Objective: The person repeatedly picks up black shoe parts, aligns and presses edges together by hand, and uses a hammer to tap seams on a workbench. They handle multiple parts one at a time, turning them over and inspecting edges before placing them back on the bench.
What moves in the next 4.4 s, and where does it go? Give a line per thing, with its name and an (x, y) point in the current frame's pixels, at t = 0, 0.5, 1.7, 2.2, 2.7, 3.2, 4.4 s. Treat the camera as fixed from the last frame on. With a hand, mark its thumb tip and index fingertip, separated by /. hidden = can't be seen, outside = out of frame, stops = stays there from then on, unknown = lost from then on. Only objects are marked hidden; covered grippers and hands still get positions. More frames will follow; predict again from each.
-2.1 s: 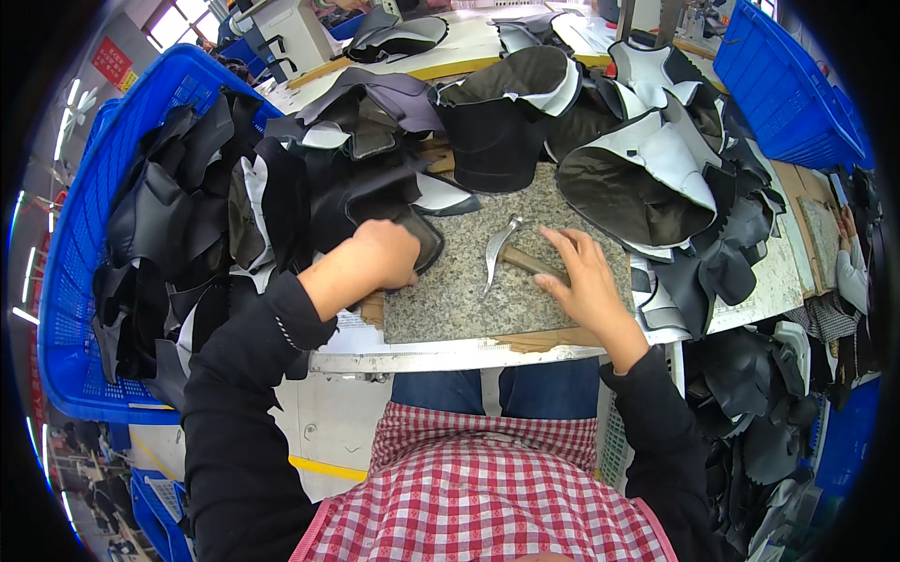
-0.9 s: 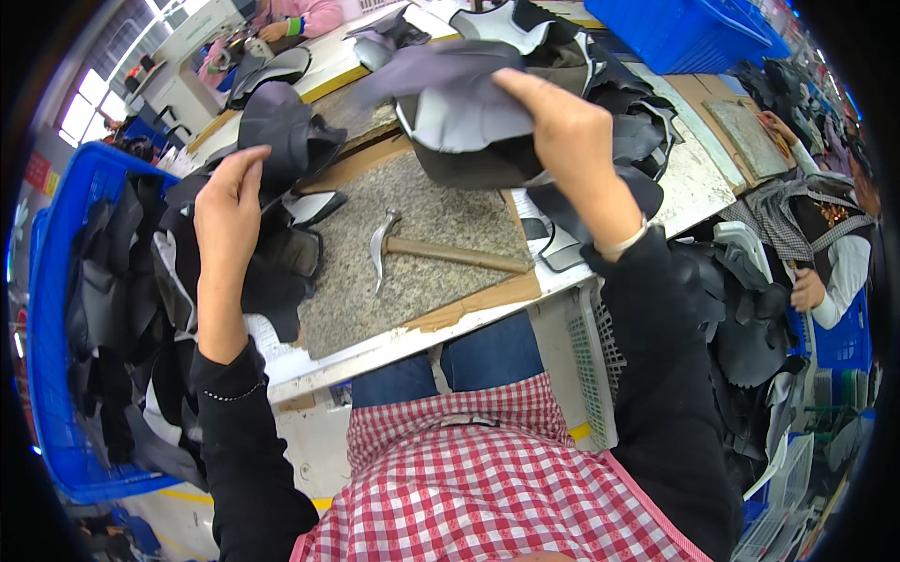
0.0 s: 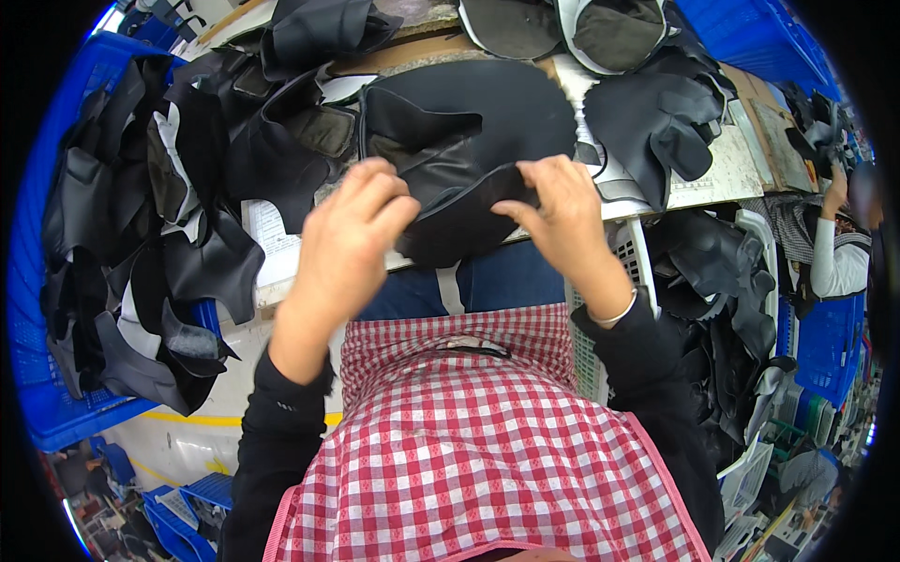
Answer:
black shoe upper with white and olive lining: (464, 155) (447, 204) (422, 155) (427, 154) (433, 185) (441, 193) (417, 127)
left hand: (392, 219)/(410, 201) (405, 302)/(436, 284) (362, 235)/(371, 208) (371, 234)/(381, 221) (390, 261)/(395, 238) (403, 275)/(409, 246) (398, 194)/(416, 165)
right hand: (503, 209)/(518, 170) (489, 272)/(475, 246) (501, 247)/(483, 258) (461, 213)/(424, 182) (462, 233)/(444, 219) (475, 257)/(462, 239) (454, 124)/(450, 126)

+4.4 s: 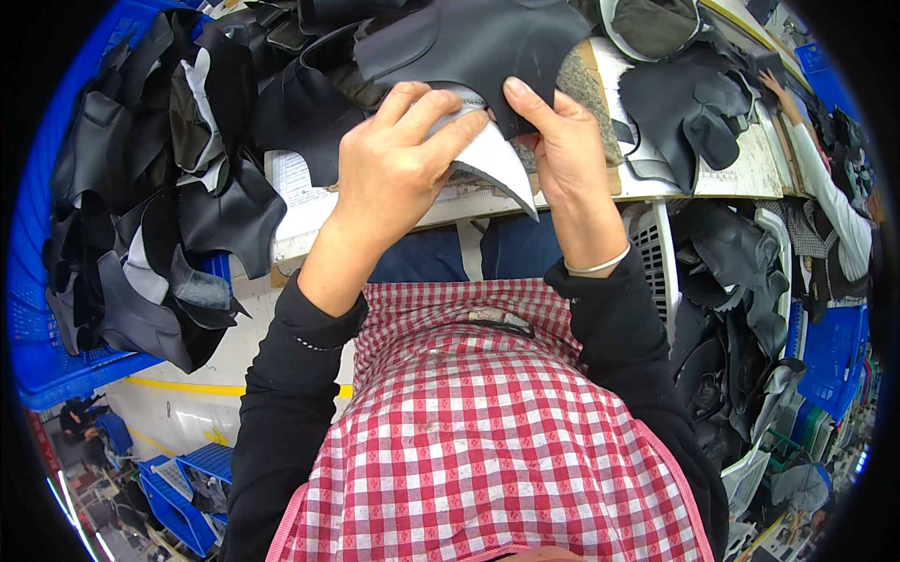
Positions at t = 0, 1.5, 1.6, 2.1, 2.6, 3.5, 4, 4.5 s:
black shoe upper with white and olive lining: (471, 84) (493, 285) (491, 284) (475, 277) (502, 289) stops
left hand: (445, 148)/(469, 119) (436, 246)/(447, 276) (449, 254)/(468, 290) (418, 301)/(426, 268) (480, 312)/(477, 297) (489, 303)/(500, 290) (485, 306)/(500, 293) (497, 305)/(499, 303)
right hand: (510, 84)/(503, 88) (529, 323)/(534, 319) (527, 322)/(532, 319) (502, 319)/(510, 317) (504, 327)/(519, 311) (509, 309)/(519, 310) (507, 310)/(519, 311) (514, 314)/(538, 296)

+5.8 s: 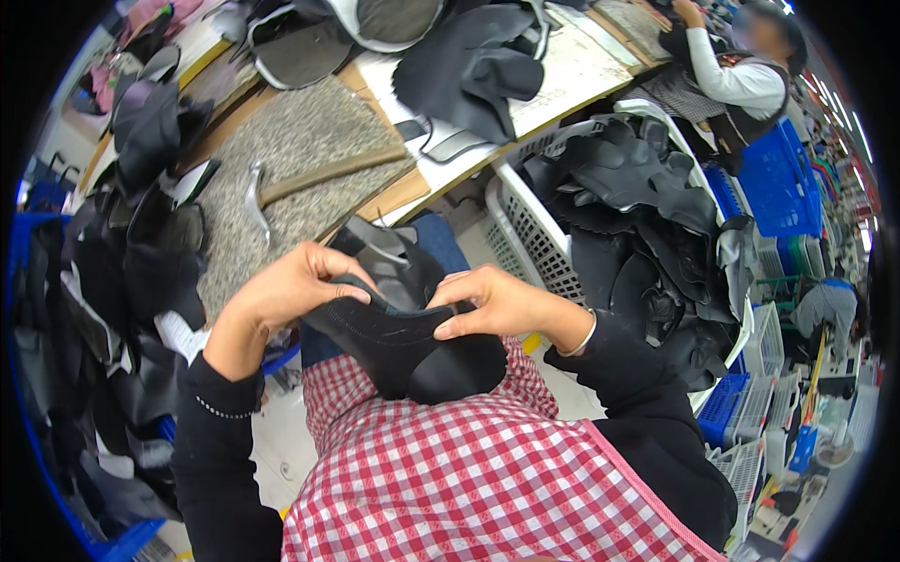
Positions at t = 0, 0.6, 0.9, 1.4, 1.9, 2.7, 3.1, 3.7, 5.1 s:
black shoe upper with white and olive lining: (404, 316) (386, 317) (384, 318) (388, 315) (413, 299) (407, 306) (415, 301) (432, 289) (293, 342)
left hand: (367, 299)/(375, 294) (356, 298)/(373, 293) (353, 304)/(373, 299) (351, 303)/(370, 297) (380, 303)/(373, 281) (391, 297)/(374, 283) (406, 284)/(403, 273) (406, 292)/(398, 283) (232, 194)/(267, 237)
right hand: (438, 337)/(430, 322) (412, 336)/(414, 321) (405, 333)/(412, 323) (392, 337)/(397, 324) (431, 306)/(435, 292) (410, 302)/(420, 286) (420, 303)/(425, 290) (441, 307)/(459, 286) (332, 265)/(299, 223)

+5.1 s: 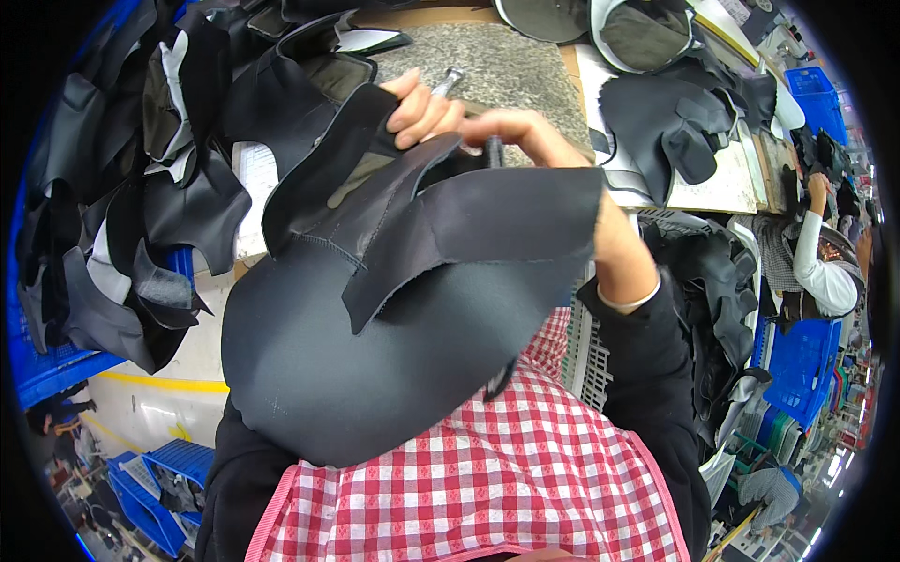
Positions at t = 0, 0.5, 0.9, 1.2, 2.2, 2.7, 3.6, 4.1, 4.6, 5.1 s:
black shoe upper with white and olive lining: (401, 274) (474, 111) (511, 112) (436, 139) (504, 127) (534, 145) (502, 269) (491, 273) (526, 227) (462, 267)
left hand: (425, 74)/(435, 145) (422, 209)/(420, 124) (387, 121)/(391, 102) (350, 96)/(343, 86) (470, 173)/(485, 152) (466, 209)/(497, 186) (506, 290)/(513, 279) (463, 247)/(478, 197) (469, 217)/(489, 208) (412, 261)/(426, 235)
right hand: (488, 221)/(485, 157) (569, 144)/(573, 111) (565, 146)/(559, 100) (482, 149)/(464, 110) (593, 203)/(595, 173) (592, 224)/(611, 190) (514, 300)/(524, 279) (521, 294)/(522, 287) (486, 260)/(487, 252) (429, 316)/(429, 311)

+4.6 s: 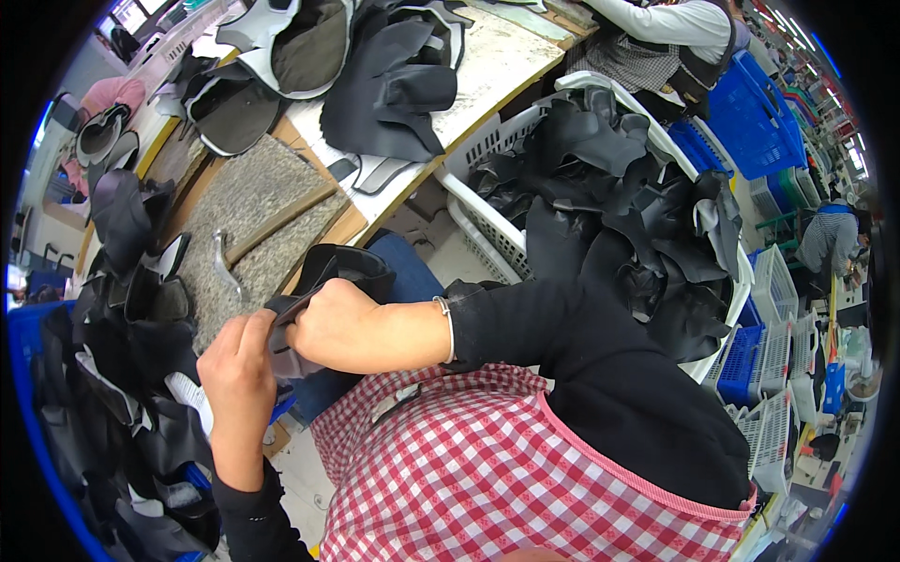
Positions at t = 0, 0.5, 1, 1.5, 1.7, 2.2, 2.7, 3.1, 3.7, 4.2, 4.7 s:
black shoe upper with white and olive lining: (316, 302) (324, 356) (349, 369) (325, 366) (334, 353) (349, 380) (357, 376) (351, 384) stops
left hand: (263, 340)/(264, 325) (291, 380)/(278, 359) (337, 359)/(328, 358) (291, 390)/(284, 371) (324, 410)/(304, 381) (350, 418)/(357, 407) (325, 380)/(324, 370) (329, 372)/(331, 373) (332, 379)/(330, 367) stops
right hand: (318, 345)/(317, 339) (336, 405)/(336, 401) (348, 422)/(348, 415) (348, 410)/(348, 406) (348, 396)/(349, 391) (360, 372)/(347, 357) (352, 380)/(347, 370) (354, 375)/(353, 368) (352, 366)/(342, 350) stops

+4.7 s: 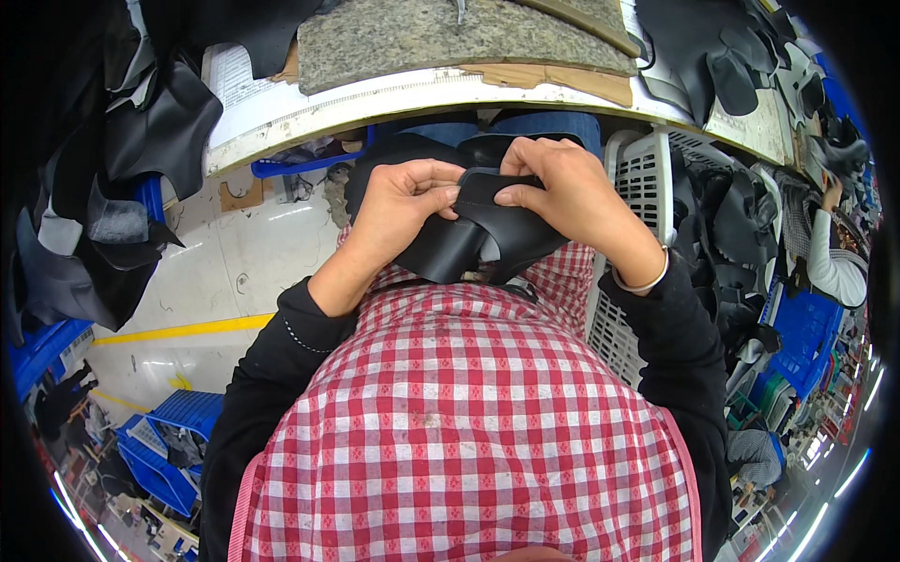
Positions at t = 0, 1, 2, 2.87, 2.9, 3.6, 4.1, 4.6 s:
left hand: (458, 190)/(467, 173) (476, 219)/(481, 206) (486, 236)/(492, 209) (502, 215)/(505, 194) (503, 213)/(507, 191) (499, 203)/(507, 188) (516, 170)/(518, 176) (498, 163)/(509, 168)
right hand: (503, 198)/(516, 174) (521, 209)/(532, 172) (550, 209)/(561, 199) (542, 194)/(560, 192) (542, 194)/(559, 191) (525, 207)/(537, 198) (508, 211)/(523, 197) (506, 203)/(518, 188)

